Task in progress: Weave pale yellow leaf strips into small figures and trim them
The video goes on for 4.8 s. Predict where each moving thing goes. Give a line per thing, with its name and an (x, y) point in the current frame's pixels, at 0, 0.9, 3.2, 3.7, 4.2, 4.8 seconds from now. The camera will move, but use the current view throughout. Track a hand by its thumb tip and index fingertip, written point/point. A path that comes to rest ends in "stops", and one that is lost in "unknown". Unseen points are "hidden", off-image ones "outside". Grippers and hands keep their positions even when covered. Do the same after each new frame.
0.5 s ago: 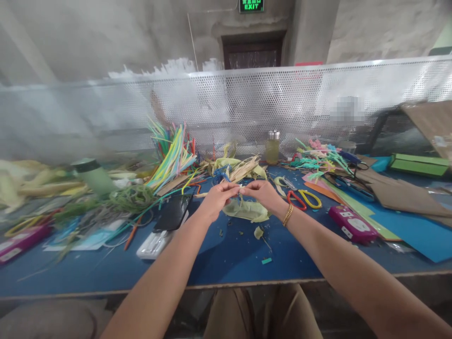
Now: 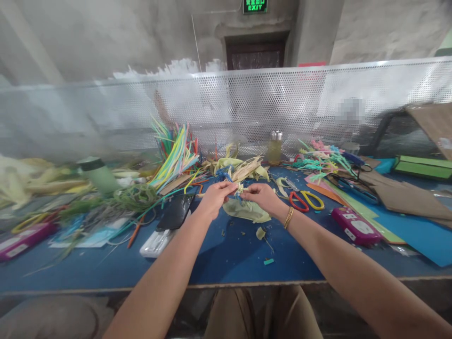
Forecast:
broad pale yellow-green husk leaf: (247, 211) (247, 211) (247, 211) (247, 211) (247, 211) (249, 200)
right hand: (239, 195)/(245, 198) (241, 196)/(242, 198) (286, 170)/(281, 172) (286, 170)/(280, 172) (278, 174)/(274, 178) (249, 202)/(249, 177)

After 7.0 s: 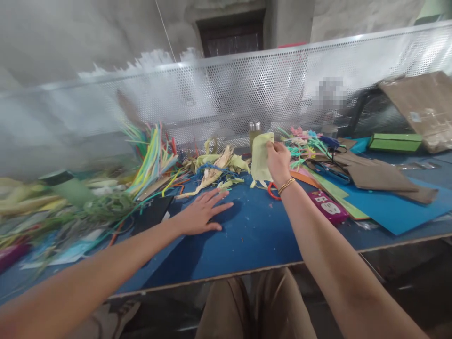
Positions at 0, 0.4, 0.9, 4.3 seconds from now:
broad pale yellow-green husk leaf: hidden (241, 176) (233, 187) (264, 167)
left hand: (221, 223)/(231, 201) (230, 177)/(229, 182) (232, 194)/(227, 199) unknown

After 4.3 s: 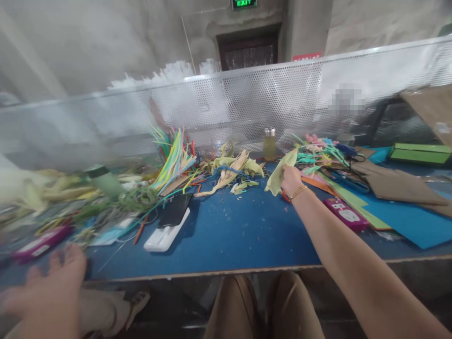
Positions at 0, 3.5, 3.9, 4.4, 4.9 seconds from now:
broad pale yellow-green husk leaf: (281, 171) (278, 179) (280, 183) (280, 184) (282, 188)
right hand: (283, 167)/(285, 165) (262, 176)/(260, 177) (265, 176)/(263, 177) (265, 176)/(263, 177) (248, 177)/(247, 179)

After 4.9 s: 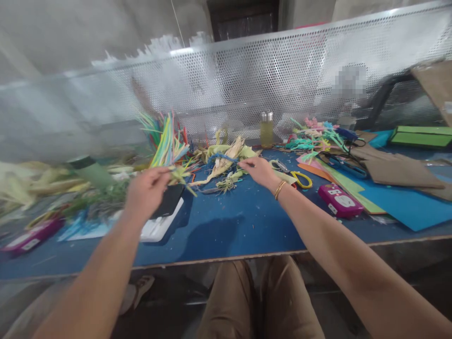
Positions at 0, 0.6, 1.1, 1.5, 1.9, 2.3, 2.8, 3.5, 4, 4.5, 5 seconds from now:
small woven leaf figure: (179, 176) (234, 177) (227, 180) (226, 179) (226, 177) (228, 175) (224, 179) stops
left hand: (165, 175)/(168, 172) (236, 179)/(234, 183) (230, 180)/(226, 186) (227, 183)/(223, 189) (227, 184)/(224, 189) (224, 185)/(225, 190) (224, 183)/(223, 185) (223, 184)/(222, 187) stops
right hand: (240, 166)/(238, 167) (234, 165)/(239, 168) (228, 180)/(229, 180) (230, 185)/(233, 186) (228, 182)/(231, 184) (231, 182)/(235, 184) (227, 181)/(228, 183) (226, 183)/(227, 184) (227, 180)/(228, 181) (227, 172)/(233, 178) (223, 181)/(229, 187)

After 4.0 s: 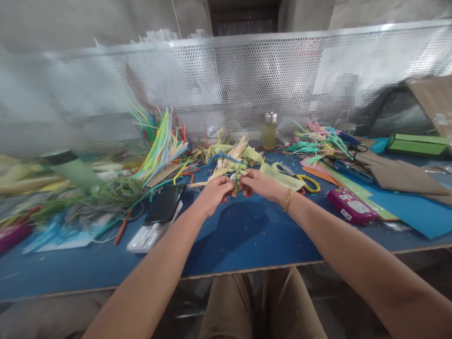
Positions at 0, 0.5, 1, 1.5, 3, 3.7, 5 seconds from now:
small woven leaf figure: (237, 179) (236, 179) (234, 181) (233, 177) (236, 177) (269, 200) (234, 174)
left hand: (236, 188)/(232, 189) (234, 183)/(231, 186) (233, 185)/(231, 187) (230, 183)/(227, 185) (233, 186)/(237, 190) (259, 216)/(258, 219) (227, 178)/(227, 184)
right hand: (239, 183)/(240, 183) (240, 174)/(245, 180) (235, 183)/(241, 189) (238, 178)/(244, 186) (233, 179)/(241, 187) (239, 172)/(242, 180) (242, 177)/(244, 176)

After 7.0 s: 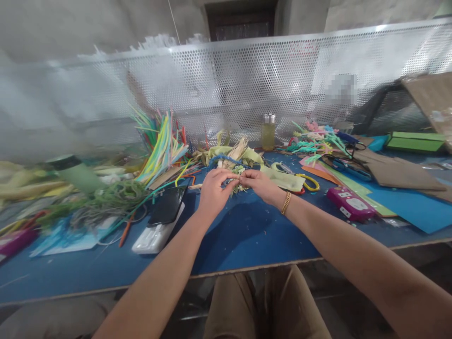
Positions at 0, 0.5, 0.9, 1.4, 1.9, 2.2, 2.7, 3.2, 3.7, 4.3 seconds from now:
small woven leaf figure: (238, 179) (234, 177) (236, 175) (239, 178) (236, 181) (234, 176) (235, 175) (221, 177) (103, 167) hidden
left hand: (238, 181)/(238, 179) (232, 175)/(232, 180) (231, 172)/(234, 180) (242, 183)/(237, 186) (239, 182)/(235, 185) (241, 184)/(234, 188) (238, 177)/(237, 183) (212, 170)/(229, 172) (32, 201)/(96, 165) unknown
right hand: (238, 180)/(243, 184) (234, 179)/(240, 185) (240, 178)/(241, 182) (242, 181)/(244, 185) (236, 183)/(242, 187) (236, 177)/(239, 180) (237, 173)/(242, 176) (242, 165)/(244, 170) (268, 153)/(262, 163) (274, 149)/(268, 159)

